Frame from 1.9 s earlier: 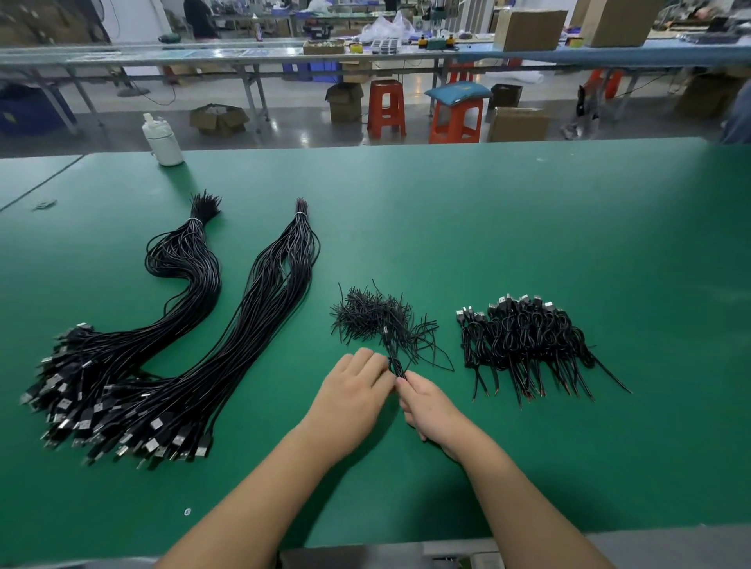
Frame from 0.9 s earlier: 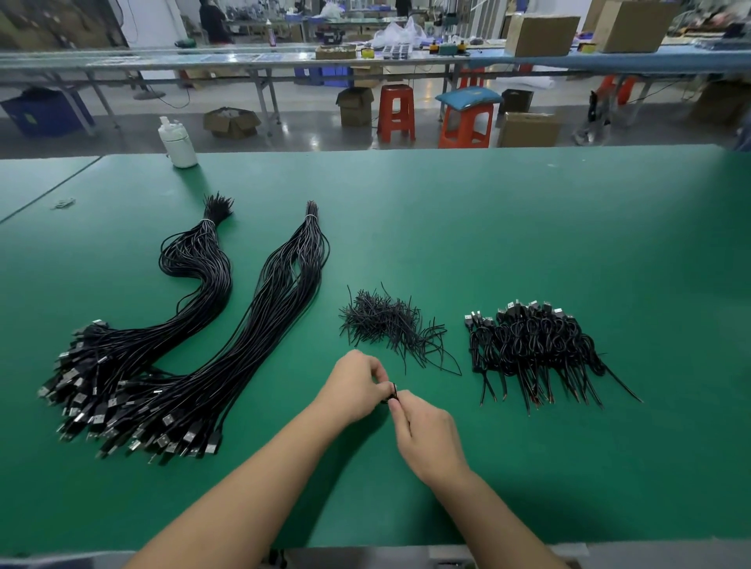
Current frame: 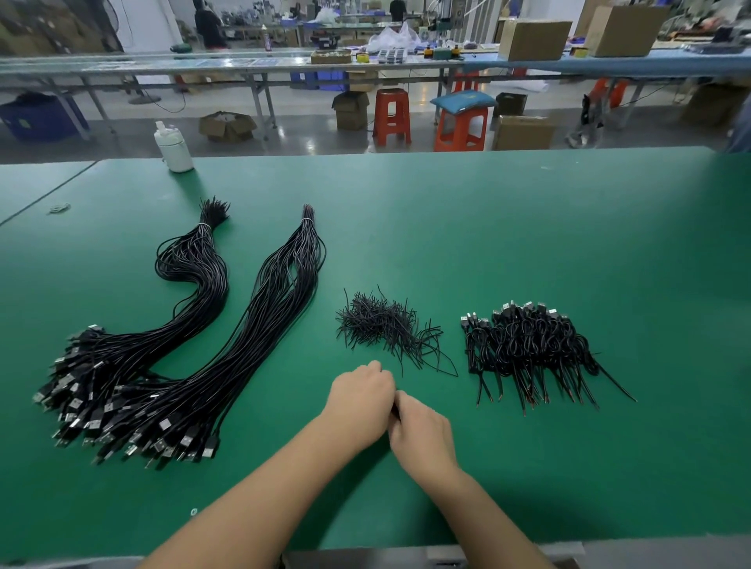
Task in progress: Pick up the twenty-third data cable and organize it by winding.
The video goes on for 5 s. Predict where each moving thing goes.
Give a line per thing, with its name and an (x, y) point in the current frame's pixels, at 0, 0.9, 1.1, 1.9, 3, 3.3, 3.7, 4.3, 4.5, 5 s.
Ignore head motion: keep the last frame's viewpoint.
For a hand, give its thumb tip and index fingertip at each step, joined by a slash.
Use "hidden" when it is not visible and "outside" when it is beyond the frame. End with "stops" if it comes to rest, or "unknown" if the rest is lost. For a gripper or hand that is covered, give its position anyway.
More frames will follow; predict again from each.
black USB data cable: (395, 409) (391, 368) (389, 377) (399, 383) (390, 374) (388, 363) (386, 362) (392, 398) (397, 395) (404, 387)
left hand: (376, 393)/(381, 391) (375, 366)/(374, 369) (378, 364)/(375, 370) (366, 379)/(379, 376) (371, 375)/(373, 375) (374, 376)/(373, 373) (377, 371)/(374, 373) (364, 378)/(378, 374) (382, 373)/(382, 371) (389, 387)/(395, 380)
right hand: (391, 412)/(393, 417) (383, 383)/(377, 362) (389, 361)/(386, 358) (392, 356)/(379, 375) (382, 386)/(373, 370) (388, 375)/(378, 374) (390, 371)/(379, 378) (386, 363)/(384, 399) (385, 368)/(376, 394) (418, 364)/(394, 385)

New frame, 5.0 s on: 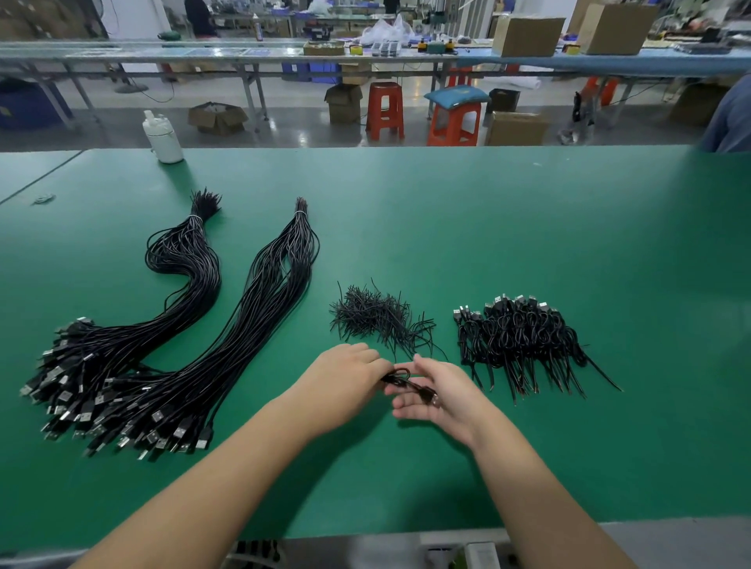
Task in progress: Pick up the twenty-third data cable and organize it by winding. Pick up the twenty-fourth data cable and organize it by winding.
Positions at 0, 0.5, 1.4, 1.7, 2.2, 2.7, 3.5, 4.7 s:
black USB data cable: (398, 378) (450, 338) hidden hidden hidden hidden hidden hidden
black USB data cable: hidden hidden hidden (228, 331) (254, 310) (327, 314) (317, 347) (359, 369)
left hand: (383, 378)/(389, 371) (453, 328)/(447, 332) (237, 366)/(217, 346) (226, 340)/(219, 340) (240, 318)/(263, 309) (337, 332)/(344, 323) (385, 359)/(371, 370) (354, 324)/(386, 319)
right hand: (411, 356)/(388, 376) (416, 398)/(426, 407) (421, 396)/(423, 399) (423, 392)/(423, 396) (425, 393)/(426, 399) (424, 388)/(422, 394) (394, 337)/(380, 341) (366, 342)/(342, 372)

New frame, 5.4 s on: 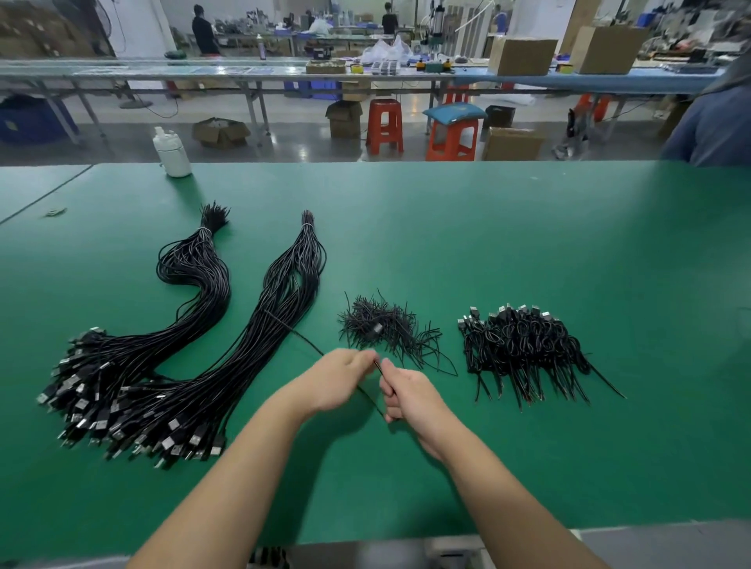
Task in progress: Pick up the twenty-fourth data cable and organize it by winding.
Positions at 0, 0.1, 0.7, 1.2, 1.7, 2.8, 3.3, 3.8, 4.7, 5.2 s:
black USB data cable: (371, 381) (360, 370) (384, 348) (398, 358) (372, 346) (388, 366) (395, 362) (382, 363) (405, 363) (391, 371)
left hand: (371, 350)/(376, 376) (339, 319)/(361, 322) (353, 301)/(371, 309) (388, 356)/(384, 387) (369, 312)/(393, 331) (396, 342)/(405, 375) (390, 344)/(382, 334) (397, 371)/(382, 372) (353, 332)/(345, 344) (346, 351)/(347, 354)
right hand: (381, 365)/(387, 396) (372, 373)/(382, 408) (393, 350)/(396, 378) (396, 345)/(398, 369) (377, 374)/(368, 384) (375, 386)/(377, 366) (399, 376)/(398, 353) (381, 390)/(370, 366) (402, 375)/(407, 399) (392, 383)/(397, 407)

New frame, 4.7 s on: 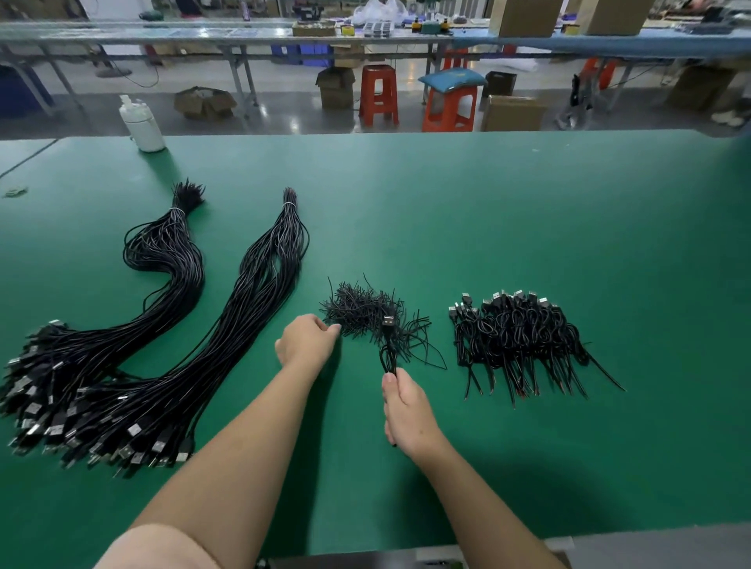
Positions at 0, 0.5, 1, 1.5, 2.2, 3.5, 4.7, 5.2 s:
black USB data cable: (388, 359) (374, 368) (367, 372) (366, 390) (342, 410) (340, 370) (378, 374) (363, 370)
black twist tie: (332, 325) (328, 339) (366, 390) (372, 376) (348, 402) (335, 352) hidden (361, 359)
left hand: (335, 323)/(326, 336) (326, 345)/(326, 349) (356, 393)/(363, 395) (359, 377)/(364, 385) (352, 385)/(333, 405) (338, 360)/(330, 357) (341, 370)/(358, 362) (350, 353)/(345, 360)
right hand: (385, 372)/(390, 398) (374, 381)/(379, 406) (372, 387)/(370, 402) (369, 386)/(362, 410) (348, 413)/(364, 431) (354, 365)/(351, 337) (367, 342)/(365, 343) (364, 358)/(362, 362)

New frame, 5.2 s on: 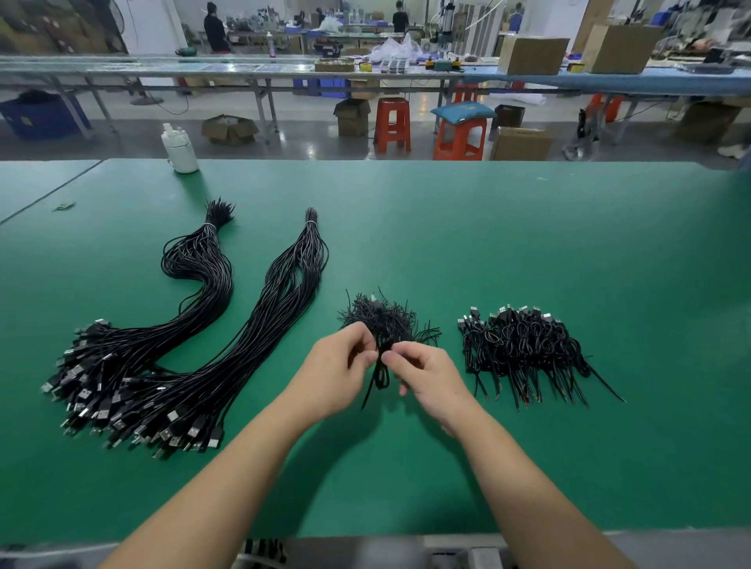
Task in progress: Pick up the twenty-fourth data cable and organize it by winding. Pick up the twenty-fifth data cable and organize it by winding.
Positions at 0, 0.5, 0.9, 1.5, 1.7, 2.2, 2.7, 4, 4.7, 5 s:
black USB data cable: (381, 366) (387, 371) (387, 375) (396, 387) (404, 373) (499, 344) hidden hidden hidden hidden
black USB data cable: hidden hidden hidden hidden hidden hidden hidden (277, 345) (335, 343) (344, 327)
black twist tie: (380, 355) (386, 355) (386, 361) (396, 378) hidden hidden hidden hidden hidden hidden
left hand: (370, 350)/(367, 355) (369, 355)/(375, 358) (380, 358)/(371, 361) (399, 377)/(396, 390) (409, 357)/(403, 370) (500, 319)/(487, 333) (276, 334)/(256, 325) (271, 362)/(275, 366) (338, 384)/(334, 387) (360, 335)/(358, 334)
right hand: (383, 355)/(381, 359) (385, 353)/(370, 364) (385, 359)/(379, 370) (399, 372)/(401, 394) (428, 370)/(416, 390) (427, 398)/(419, 389) (415, 383)/(418, 399) (416, 386)/(418, 403) (382, 376)/(362, 346) (353, 332)/(337, 331)

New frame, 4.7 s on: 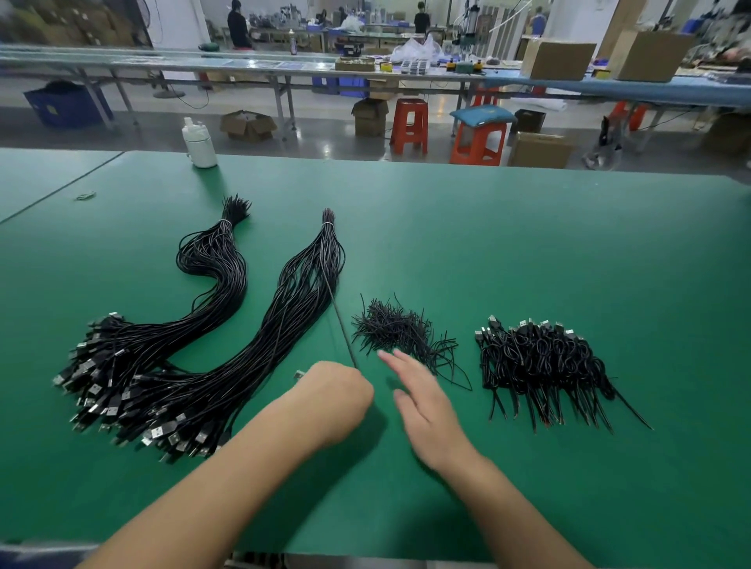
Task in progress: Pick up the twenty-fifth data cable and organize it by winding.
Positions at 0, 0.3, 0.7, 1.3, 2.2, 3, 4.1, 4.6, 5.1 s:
black USB data cable: (350, 352) (361, 337) (362, 328) (360, 341) (366, 358) (377, 367) (396, 373) stops
left hand: (352, 395)/(347, 398) (378, 347)/(376, 345) (373, 340)/(387, 329) (353, 310)/(390, 317) (358, 335)/(386, 343) (355, 300)/(377, 307) (403, 343)/(414, 358) (414, 367)/(400, 372) (409, 385)/(406, 391)
right hand: (398, 389)/(379, 357) (371, 343)/(353, 341) (373, 349)/(356, 362) (366, 354)/(351, 370) (375, 362)/(383, 392) (385, 368)/(395, 396) (381, 396)/(386, 365) (408, 393)/(409, 399) (402, 401)/(391, 400)

